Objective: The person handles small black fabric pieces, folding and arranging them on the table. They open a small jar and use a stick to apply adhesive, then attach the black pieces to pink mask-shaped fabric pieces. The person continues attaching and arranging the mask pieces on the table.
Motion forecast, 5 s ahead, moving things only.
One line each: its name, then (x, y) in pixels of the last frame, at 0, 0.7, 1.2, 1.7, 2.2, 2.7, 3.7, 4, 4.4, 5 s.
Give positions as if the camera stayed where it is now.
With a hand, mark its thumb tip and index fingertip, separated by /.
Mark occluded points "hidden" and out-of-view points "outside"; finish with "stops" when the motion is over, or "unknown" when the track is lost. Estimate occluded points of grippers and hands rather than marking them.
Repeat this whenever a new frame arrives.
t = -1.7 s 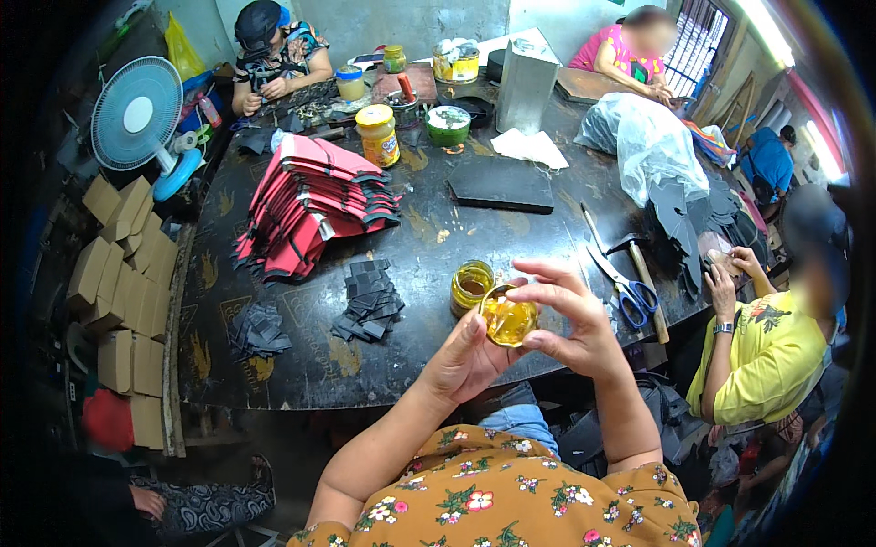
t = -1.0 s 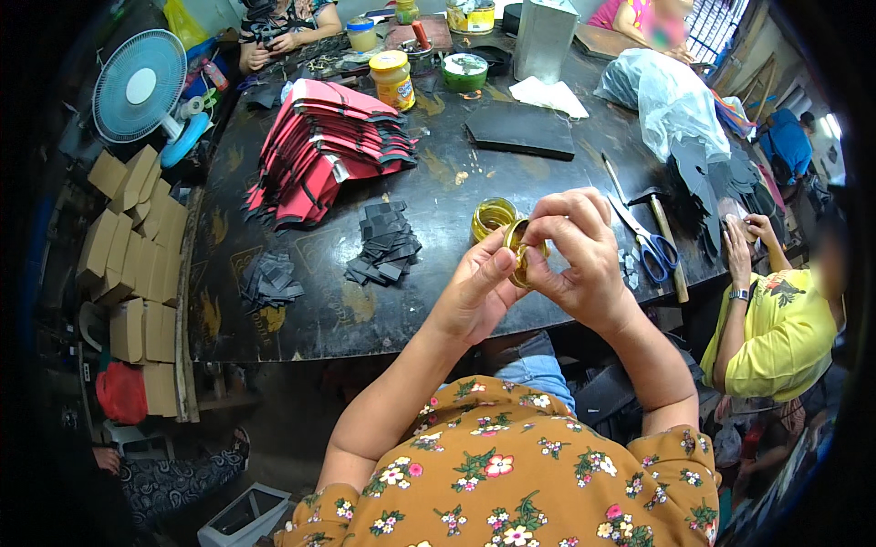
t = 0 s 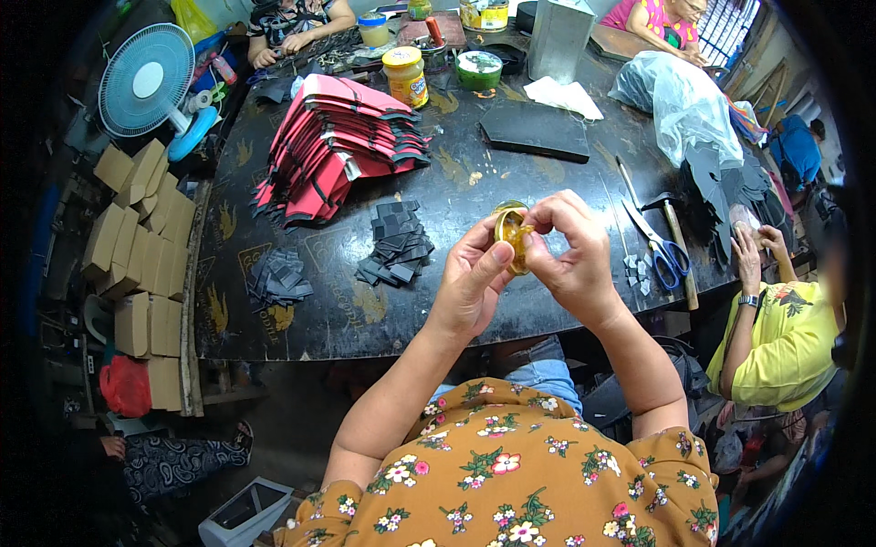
gold jar lid: (512, 241) (482, 247) (457, 236) (451, 229) (447, 222) (445, 236) (462, 243) (450, 239) (474, 258) (508, 262)
lump of dried glue: hidden hidden hidden hidden hidden hidden hidden (476, 221) (506, 266) hidden
left hand: (499, 247)/(518, 211) (453, 222)/(493, 222) (424, 203)/(469, 218) (447, 198)/(476, 215) (419, 194)/(460, 198) (419, 207)/(457, 216) (427, 209)/(470, 212) (419, 217)/(465, 219) (448, 231)/(479, 238) (490, 216)/(509, 230)
right hand: (526, 238)/(530, 224) (490, 233)/(489, 228) (485, 250)/(467, 217) (474, 233)/(475, 222) (460, 222)/(456, 207) (453, 241)/(447, 216) (477, 225)/(472, 211) (479, 217)/(473, 216) (500, 262)/(495, 258) (533, 276)/(517, 240)

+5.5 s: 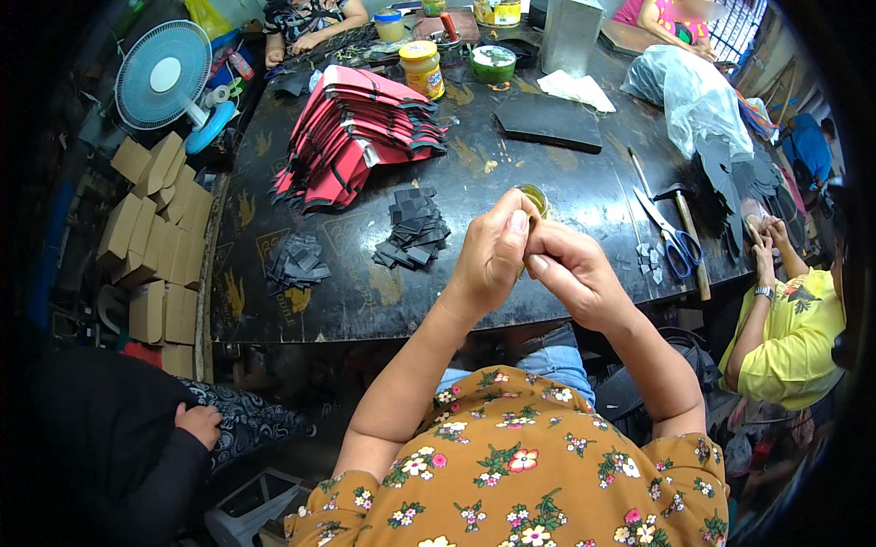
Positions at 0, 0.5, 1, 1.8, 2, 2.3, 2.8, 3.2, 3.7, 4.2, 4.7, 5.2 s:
gold jar lid: (479, 216) (436, 195) (630, 226) (632, 215) stops
glass jar of adhesive: (531, 201) (531, 201) (531, 201) (531, 201) (531, 201) (531, 201) (518, 216) (594, 185) (618, 189) stops
lump of dried glue: hidden (563, 257) (689, 295) (546, 334) (612, 342) hidden hidden hidden hidden hidden hidden hidden
pink mask-shaped fabric piece: hidden hidden hidden hidden hidden hidden hidden hidden (363, 95) (350, 82) (525, 265) (487, 270)
left hand: (515, 212)/(529, 225) (396, 175)/(458, 160) (634, 243)/(628, 203) (542, 331)/(552, 328) (600, 347)/(599, 339) (610, 340)/(617, 330) (464, 240)/(444, 192) (446, 259)/(427, 209) (369, 69)/(317, 47) (342, 82)/(329, 50) (507, 237)/(486, 202) (483, 275)/(484, 253)
right hand: (533, 264)/(534, 270) (591, 298)/(570, 253) (694, 308)/(704, 277) (660, 314)/(660, 248) (633, 243)/(644, 198) (637, 226)/(639, 188) (530, 251)/(555, 173) (589, 200)/(619, 156) (609, 200)/(636, 167) (642, 223)/(667, 201) (517, 275)/(523, 244) (618, 210)/(630, 172)

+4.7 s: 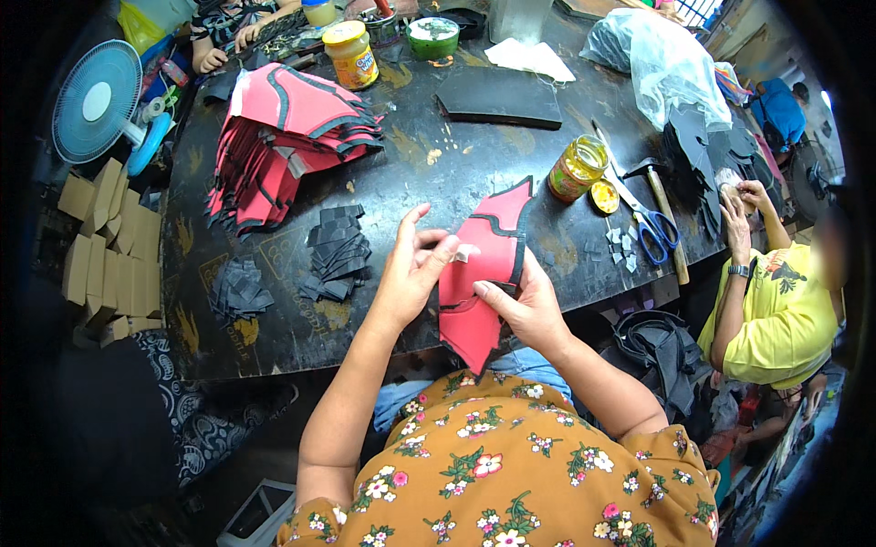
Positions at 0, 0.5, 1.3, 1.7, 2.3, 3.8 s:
pink mask-shaped fabric piece: (482, 271) (438, 275) (430, 285) (429, 289) (429, 289) (441, 200)
left hand: (457, 241)/(431, 200) (436, 283)/(435, 256) (435, 280)/(434, 259) (435, 282)/(436, 260) (436, 280)/(435, 259) (451, 169)/(417, 151)
right hand: (473, 285)/(477, 247) (585, 197)/(598, 152) (596, 220)/(587, 195) (511, 199)/(484, 182) (510, 210)/(487, 195) (502, 296)/(478, 279)

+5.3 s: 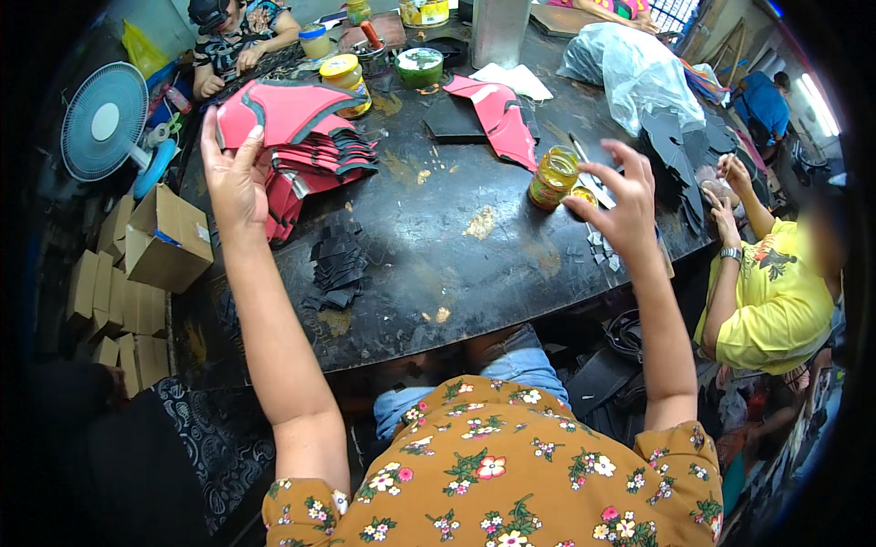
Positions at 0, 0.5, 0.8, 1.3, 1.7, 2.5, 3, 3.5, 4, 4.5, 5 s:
pink mask-shaped fabric piece: (281, 112) (424, 219) (423, 218) (424, 218) (423, 220) (386, 223) (417, 307) (411, 315) (414, 314) (412, 275) (463, 120)
left hand: (262, 130)/(226, 108) (431, 240)/(431, 203) (429, 239)/(434, 204) (430, 239)/(434, 205) (427, 217)/(410, 185) (353, 204)/(370, 162) (410, 319)/(419, 283) (410, 318)/(418, 281) (412, 320)/(420, 283) (395, 274)/(401, 223) (458, 99)/(416, 94)
right hand: (565, 203)/(582, 171) (572, 176)/(582, 151) (551, 240)/(550, 235) (498, 316)/(477, 310) (498, 291)/(474, 279) (506, 285)/(494, 261) (556, 187)/(564, 157) (503, 242)/(481, 229) (492, 273)/(466, 262) (514, 257)/(494, 237) (513, 255)/(505, 223)

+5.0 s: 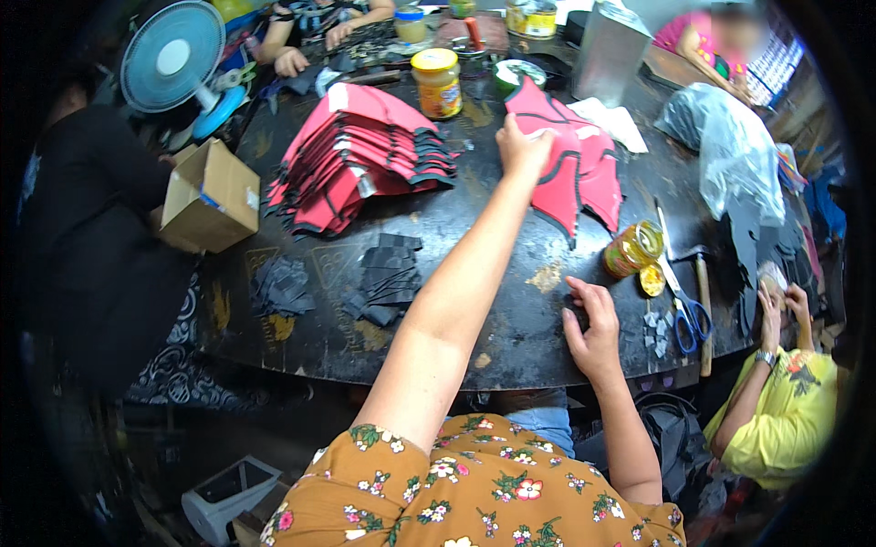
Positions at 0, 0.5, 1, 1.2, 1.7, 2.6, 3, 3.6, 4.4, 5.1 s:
pink mask-shaped fabric piece: (554, 153) (528, 165) (528, 165) (508, 119) (496, 171) (559, 170) stops
bunch of pink mask pieces: hidden hidden hidden hidden hidden hidden hidden (370, 114) (531, 295) (519, 303)
left hand: (553, 129)/(510, 110) (347, 131)/(322, 75) (369, 134)/(359, 110) (431, 187)/(436, 173) (487, 162)/(482, 127) (547, 172)/(524, 137) (345, 124)/(333, 68) (319, 116)/(314, 86) (466, 233)/(491, 184) (416, 412)/(419, 407)
right hand: (569, 313)/(571, 280) (568, 310)/(570, 279) (499, 198)/(541, 130) (463, 178)/(485, 101) (614, 167)/(638, 106) (636, 184)/(656, 150) (706, 198)/(722, 172) (555, 225)/(560, 152) (564, 280)/(594, 186) (524, 297)/(561, 213)

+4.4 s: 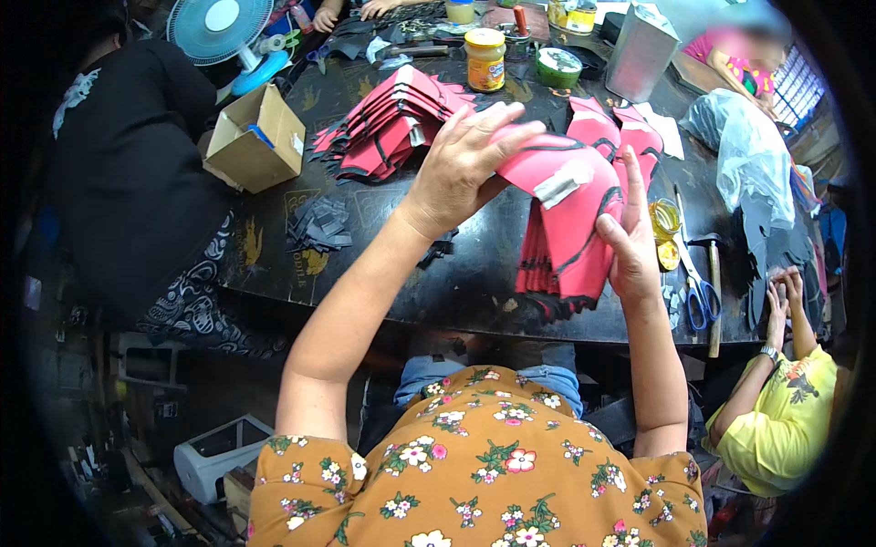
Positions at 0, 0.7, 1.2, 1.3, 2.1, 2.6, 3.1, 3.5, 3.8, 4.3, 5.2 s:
bunch of pink mask pieces: (568, 212) (551, 234) (529, 236) (521, 233) (475, 233) (469, 226) stops
pink mask-shaped fabric piece: hidden hidden hidden hidden hidden (467, 201) (502, 235) (514, 302) (517, 298) (518, 297) (550, 203)
left hand: (508, 174)/(536, 130) (435, 357)/(439, 353) (457, 227)/(456, 193) (456, 214)/(451, 189) (456, 218)/(446, 183) (476, 219)/(448, 167) (501, 300)/(494, 222) (508, 334)/(509, 285) (510, 334)/(512, 285) (509, 334)/(511, 285) (575, 213)/(553, 174)
right hand: (593, 216)/(620, 149) (554, 239)/(590, 175) (539, 242)/(582, 190) (532, 242)/(578, 195) (621, 281)/(639, 241) (590, 371)/(587, 353) (641, 243)/(660, 212) (673, 255)/(686, 227) (595, 271)/(582, 255) (581, 293)/(564, 277) (584, 300)/(567, 282)

